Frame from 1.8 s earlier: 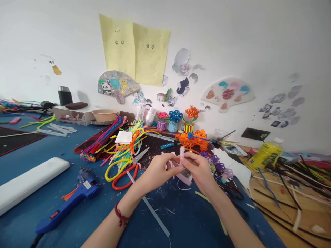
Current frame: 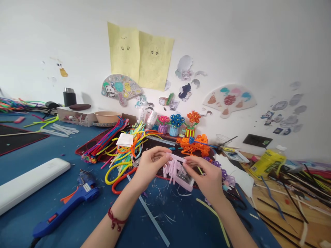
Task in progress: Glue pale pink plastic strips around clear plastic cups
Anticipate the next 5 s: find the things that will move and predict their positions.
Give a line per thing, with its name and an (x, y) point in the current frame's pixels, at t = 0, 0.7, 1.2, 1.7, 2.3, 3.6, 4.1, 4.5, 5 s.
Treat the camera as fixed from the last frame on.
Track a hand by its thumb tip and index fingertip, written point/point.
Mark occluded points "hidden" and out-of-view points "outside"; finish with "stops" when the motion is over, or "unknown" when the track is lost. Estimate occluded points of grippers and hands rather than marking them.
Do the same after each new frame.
blue hot glue gun: (72, 201) (72, 201) (76, 205) (86, 201) (136, 203) (142, 194) (141, 194) (140, 194) (138, 192)
pale pink strip: (177, 158) (175, 162) (172, 166) (169, 168) (165, 170) stops
left hand: (172, 156)/(171, 155) (121, 182)/(125, 182) (69, 213)/(62, 204) (75, 212)/(84, 193) (124, 221)/(133, 228) (134, 207)/(142, 213) (134, 206)/(142, 212) (135, 205)/(140, 215) (133, 204)/(139, 214)
right hand: (187, 164)/(185, 162) (185, 167)/(184, 167) (182, 170)/(182, 169) (181, 172)/(180, 170) (177, 174)/(176, 174) (175, 177)/(175, 177) stops

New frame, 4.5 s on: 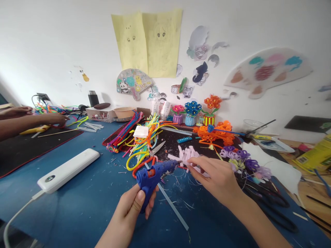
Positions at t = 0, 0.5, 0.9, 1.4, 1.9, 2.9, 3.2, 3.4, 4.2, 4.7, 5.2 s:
blue hot glue gun: (152, 178) (150, 177) (148, 175) (145, 174) (143, 174) (90, 199) (111, 182) stops
clear plastic cup with pink strips: (203, 169) (203, 169) (203, 169) (203, 169) (203, 169) (203, 169) (203, 169) (206, 166) (190, 133) (192, 134) (200, 140)
pale pink strip: (179, 160) (179, 159) (180, 158) (180, 158) (182, 157) (199, 141) (241, 156) (256, 170) (231, 153) (217, 149) (214, 147)
left hand: (149, 188)/(156, 197) (147, 187)/(155, 196) (144, 187)/(151, 199) (143, 185)/(147, 199) (139, 186)/(142, 198) (128, 174)/(132, 161) (195, 164)/(203, 159) (209, 172)/(214, 157) (189, 138)/(192, 121) (190, 142)/(194, 122) (194, 147)/(197, 124)
right hand: (191, 164)/(190, 166) (191, 165)/(190, 166) (192, 164)/(191, 166) (193, 163)/(192, 166) (194, 162)/(193, 163) (215, 152)/(215, 151) (262, 167)/(261, 166) (282, 186)/(278, 182) (250, 159)/(253, 169) (238, 158)/(236, 163) (230, 150)/(225, 155)

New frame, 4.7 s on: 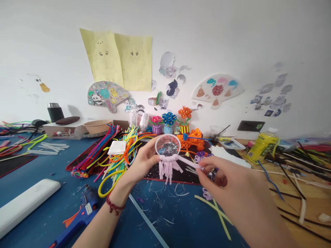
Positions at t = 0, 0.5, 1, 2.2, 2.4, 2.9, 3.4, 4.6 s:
clear plastic cup with pink strips: (168, 148) (174, 154) (176, 155) (177, 157) (177, 158) (176, 159) (163, 145) (166, 151)
left hand: (164, 159)/(168, 138) (168, 163)/(171, 139) (169, 165)/(172, 140) (171, 167)/(174, 141) (170, 168)/(173, 141) (168, 167)/(172, 141) (155, 153)/(162, 135) (161, 152)/(165, 154)
right hand: (204, 168)/(203, 173) (196, 163)/(194, 167) (193, 161)/(190, 165) (187, 164)/(192, 163) (187, 165)/(191, 163) (185, 166)/(190, 164) (187, 153)/(191, 155) (179, 151)/(177, 135)

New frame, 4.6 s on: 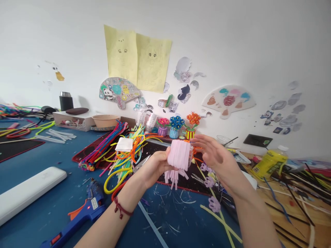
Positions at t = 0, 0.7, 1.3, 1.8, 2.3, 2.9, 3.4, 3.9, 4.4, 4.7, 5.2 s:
clear plastic cup with pink strips: (179, 154) (183, 153) (181, 158) (184, 158) (188, 153) (193, 153) (194, 154) (193, 156) (195, 157) (191, 158) (184, 156)
left hand: (176, 155)/(178, 157) (173, 146)/(181, 165) (183, 161)/(186, 144) (181, 161)/(187, 147) (175, 159)/(186, 150) (178, 168)/(188, 157) (181, 170)/(188, 165) (186, 168)/(183, 168) (191, 171)/(175, 152) (196, 180)/(184, 142) (189, 176)/(177, 137)
right hand: (198, 156)/(194, 140) (183, 161)/(189, 141) (189, 156)/(185, 147) (189, 157)/(185, 147) (190, 160)/(192, 147) (193, 166)/(209, 154) (191, 171)/(207, 162) (191, 170)/(208, 165) (195, 172)/(217, 171) (196, 174)/(215, 162) (192, 171)/(198, 150)

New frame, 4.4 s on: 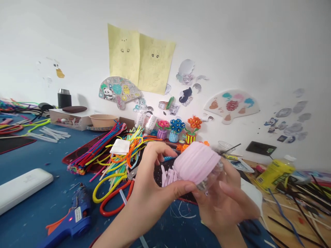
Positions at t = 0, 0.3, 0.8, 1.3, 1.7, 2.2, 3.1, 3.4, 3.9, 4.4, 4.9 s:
clear plastic cup with pink strips: (199, 167) (194, 168) (186, 165) (185, 165) (184, 163) (183, 170) (185, 174) (185, 173) (181, 170) stops
left hand: (194, 185)/(175, 160) (200, 197)/(186, 148) (191, 189)/(178, 141) (192, 190)/(178, 144) (181, 175)/(176, 145) (181, 174)/(181, 153) (180, 178)/(183, 156) (180, 182)/(183, 154) (184, 172)/(181, 152) (183, 176)/(182, 153) (182, 176)/(180, 151)
right hand: (198, 184)/(229, 188) (199, 187)/(225, 176) (194, 183)/(202, 159) (193, 182)/(201, 157) (191, 180)/(196, 147) (194, 166)/(187, 158) (196, 170)/(189, 168) (195, 169)/(190, 167) (189, 174)/(186, 166) stops

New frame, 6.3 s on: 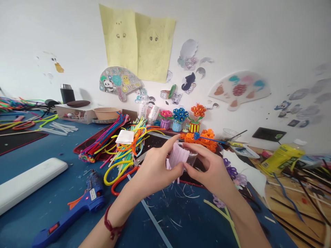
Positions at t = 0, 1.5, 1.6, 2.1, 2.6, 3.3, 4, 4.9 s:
clear plastic cup with pink strips: (182, 157) (181, 157) (181, 155) (182, 150) (182, 150) (182, 149) (180, 150) (179, 151)
right hand: (185, 164)/(183, 147) (185, 163)/(187, 138) (187, 161)/(185, 139) (188, 159)/(186, 143) (189, 158)/(186, 144) (197, 146)/(187, 137) (182, 162)/(183, 139) (193, 151)/(181, 143)

